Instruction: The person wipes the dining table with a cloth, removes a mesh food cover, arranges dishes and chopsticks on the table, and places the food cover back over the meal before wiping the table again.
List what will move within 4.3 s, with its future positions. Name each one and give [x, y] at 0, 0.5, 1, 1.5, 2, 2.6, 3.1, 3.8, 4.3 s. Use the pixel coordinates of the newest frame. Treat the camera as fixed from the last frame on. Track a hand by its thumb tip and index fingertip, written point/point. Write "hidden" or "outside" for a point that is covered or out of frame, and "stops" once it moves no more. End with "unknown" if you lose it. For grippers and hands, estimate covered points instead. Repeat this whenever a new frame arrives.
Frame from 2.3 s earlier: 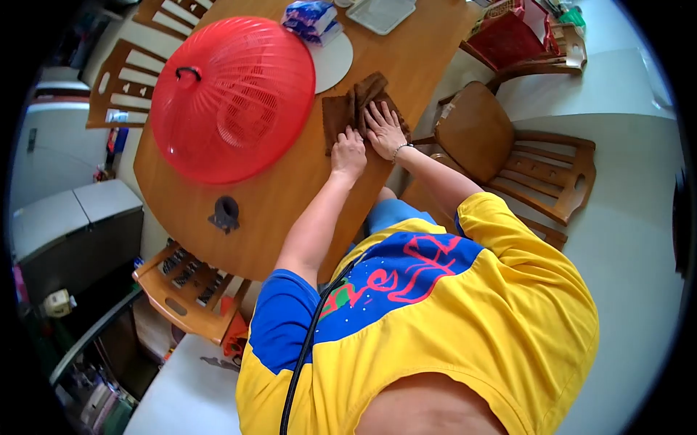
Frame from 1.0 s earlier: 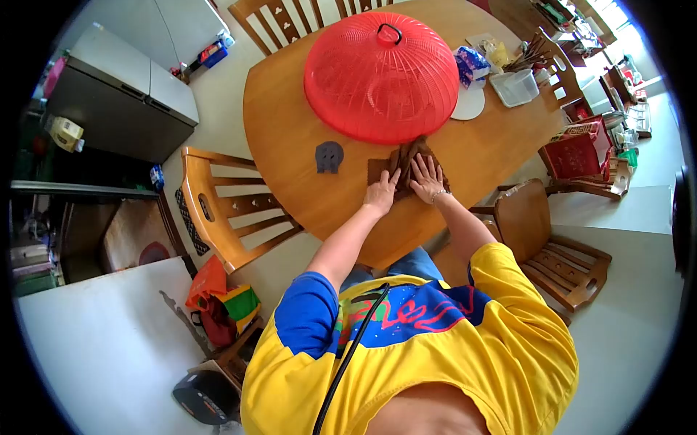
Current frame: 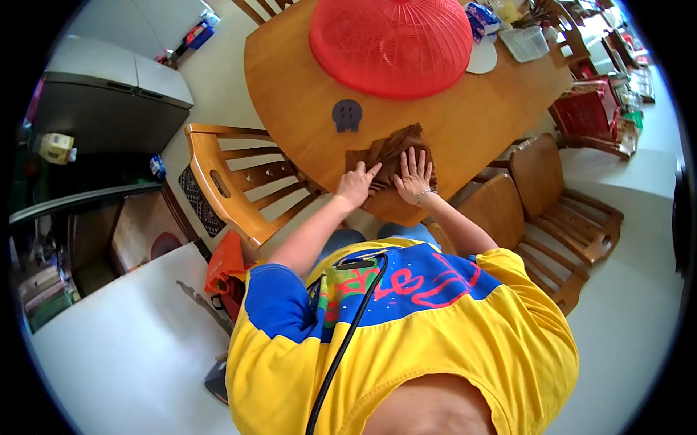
brown cloth: [390, 159] [312, 149] [290, 117] [284, 96] [277, 79] [277, 50] [274, 40] [279, 28] [283, 47]
left hand: [364, 181]/[379, 165] [292, 150]/[302, 140] [283, 127]/[279, 108] [277, 111]/[281, 89] [268, 85]/[278, 71] [264, 63]/[278, 43] [266, 42]/[280, 35] [272, 26]/[280, 23] [270, 48]/[282, 47]
right hand: [394, 177]/[404, 153] [309, 168]/[326, 145] [279, 134]/[289, 112] [267, 117]/[284, 92] [261, 95]/[279, 69] [260, 57]/[280, 38] [258, 43]/[281, 29] [273, 30]/[285, 22] [276, 59]/[289, 53]

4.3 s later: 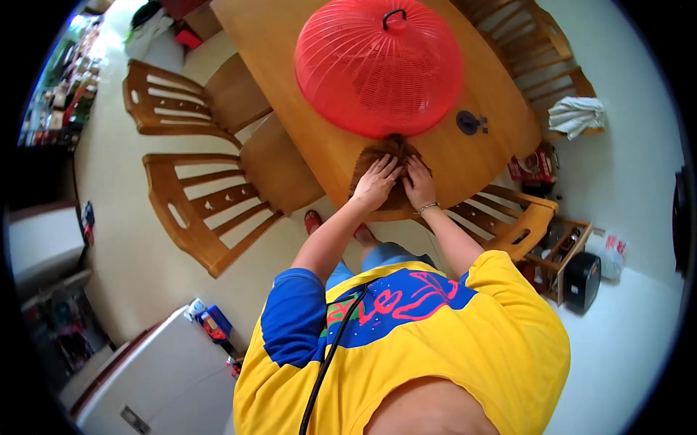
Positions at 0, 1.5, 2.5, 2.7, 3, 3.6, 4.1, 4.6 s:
brown cloth: [391, 166] [385, 177] [349, 159] [361, 166] [411, 185] [387, 180] [380, 183] [391, 190]
left hand: [391, 182]/[398, 166] [388, 201]/[389, 178] [342, 173]/[341, 149] [361, 186]/[361, 162] [401, 216]/[408, 195] [368, 210]/[370, 190] [365, 215]/[367, 193] [373, 213]/[383, 194]
right hand: [403, 178]/[404, 160] [399, 204]/[397, 185] [363, 176]/[361, 158] [381, 186]/[380, 169] [423, 201]/[426, 184] [358, 177]/[367, 155] [356, 184]/[360, 164] [386, 204]/[393, 179]

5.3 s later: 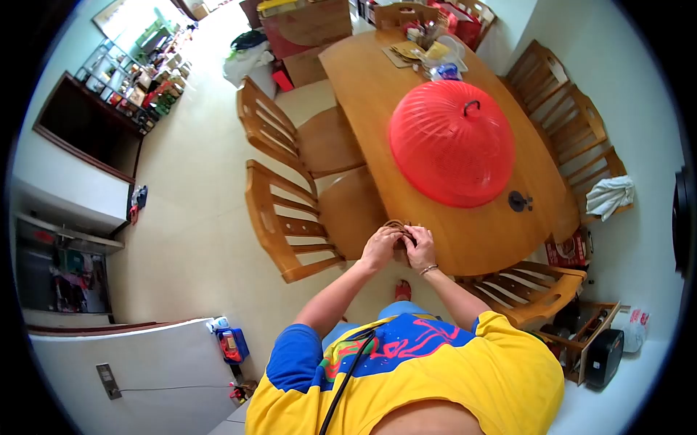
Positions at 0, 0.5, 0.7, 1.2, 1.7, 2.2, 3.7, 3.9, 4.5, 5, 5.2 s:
brown cloth: [399, 234] [217, 211] [191, 209] [175, 155] [197, 97] [234, 60] [356, 39] [373, 35] [367, 38] [363, 75] [350, 61]
left hand: [393, 241]/[400, 233] [219, 221]/[220, 209] [190, 218]/[191, 210] [171, 158]/[174, 153] [193, 100]/[196, 96] [231, 62]/[235, 60] [354, 41]/[366, 37] [373, 37]/[384, 33] [360, 44]/[370, 40] [345, 71]/[356, 73] [332, 58]/[342, 59]
right hand: [405, 237]/[406, 227] [222, 214]/[221, 202] [193, 212]/[192, 202] [174, 154]/[175, 148] [196, 97]/[200, 93] [232, 60]/[238, 57] [346, 41]/[360, 39] [366, 36]/[380, 35] [353, 42]/[366, 40] [349, 79]/[361, 83] [337, 65]/[349, 66]

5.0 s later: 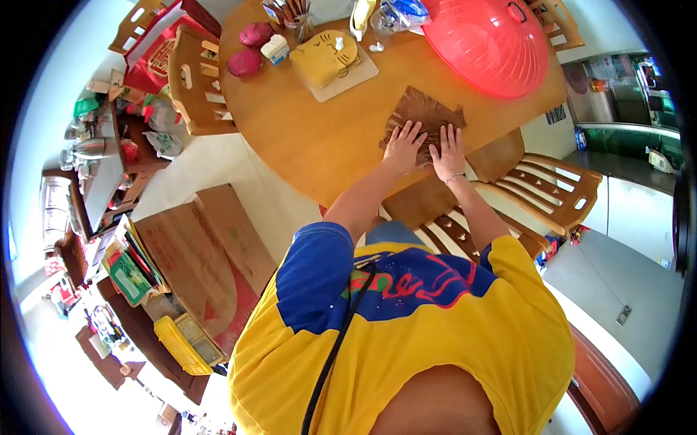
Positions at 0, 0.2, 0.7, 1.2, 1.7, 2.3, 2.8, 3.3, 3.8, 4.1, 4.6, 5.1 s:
brown cloth: [424, 124] [392, 148] [293, 135] [297, 129] [410, 99] [408, 69] [402, 129] [312, 127] [425, 120] [446, 134] [324, 170] [265, 118]
left hand: [414, 154]/[422, 134] [384, 183]/[391, 162] [284, 154]/[282, 134] [291, 156]/[291, 134] [396, 116]/[404, 100] [406, 96]/[402, 73] [375, 158]/[384, 144] [289, 152]/[288, 144] [410, 144]/[414, 130] [432, 161]/[437, 152] [308, 189]/[309, 184] [242, 133]/[242, 122]
right hand: [428, 146]/[441, 127] [395, 172]/[407, 148] [295, 145]/[291, 118] [304, 148]/[302, 128] [416, 108]/[421, 90] [404, 71]/[402, 58] [394, 146]/[403, 127] [303, 152]/[299, 130] [426, 144]/[429, 124] [444, 158]/[449, 136] [320, 192]/[309, 167] [254, 129]/[245, 113]

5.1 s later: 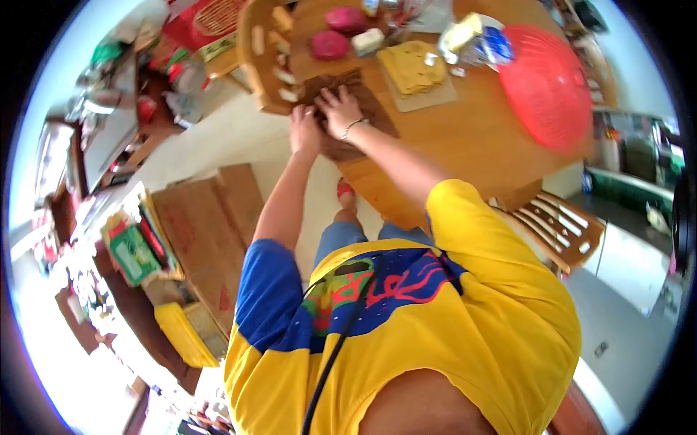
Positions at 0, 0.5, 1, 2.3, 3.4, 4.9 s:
brown cloth: [341, 112] [389, 165] [501, 164] [406, 212] [509, 322] [578, 290]
left hand: [311, 121]/[313, 109] [382, 191]/[387, 177] [491, 173]/[503, 163] [389, 226]/[399, 223] [512, 317]/[515, 316] [580, 289]/[583, 285]
right hand: [326, 121]/[319, 100] [392, 191]/[387, 169] [502, 174]/[509, 159] [399, 231]/[408, 218] [514, 325]/[522, 322] [578, 293]/[582, 289]

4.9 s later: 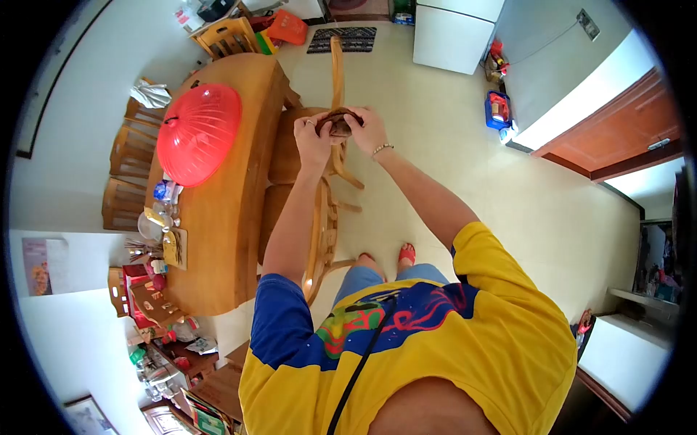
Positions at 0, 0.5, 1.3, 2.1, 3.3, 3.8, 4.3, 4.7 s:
brown cloth: [338, 123] [340, 101] [346, 58] [345, 50] [339, 112] [349, 86] [345, 46] [342, 40]
left hand: [327, 124]/[323, 116] [333, 99]/[334, 92] [337, 49]/[337, 47] [337, 48]/[337, 44] [328, 112]/[324, 103] [340, 82]/[341, 78] [337, 44]/[336, 42] [335, 39]/[332, 38]
right hand: [347, 119]/[345, 109] [345, 99]/[345, 90] [346, 46]/[345, 43] [345, 47]/[343, 43] [345, 110]/[340, 98] [351, 87]/[352, 76] [345, 42]/[344, 38] [341, 36]/[340, 33]

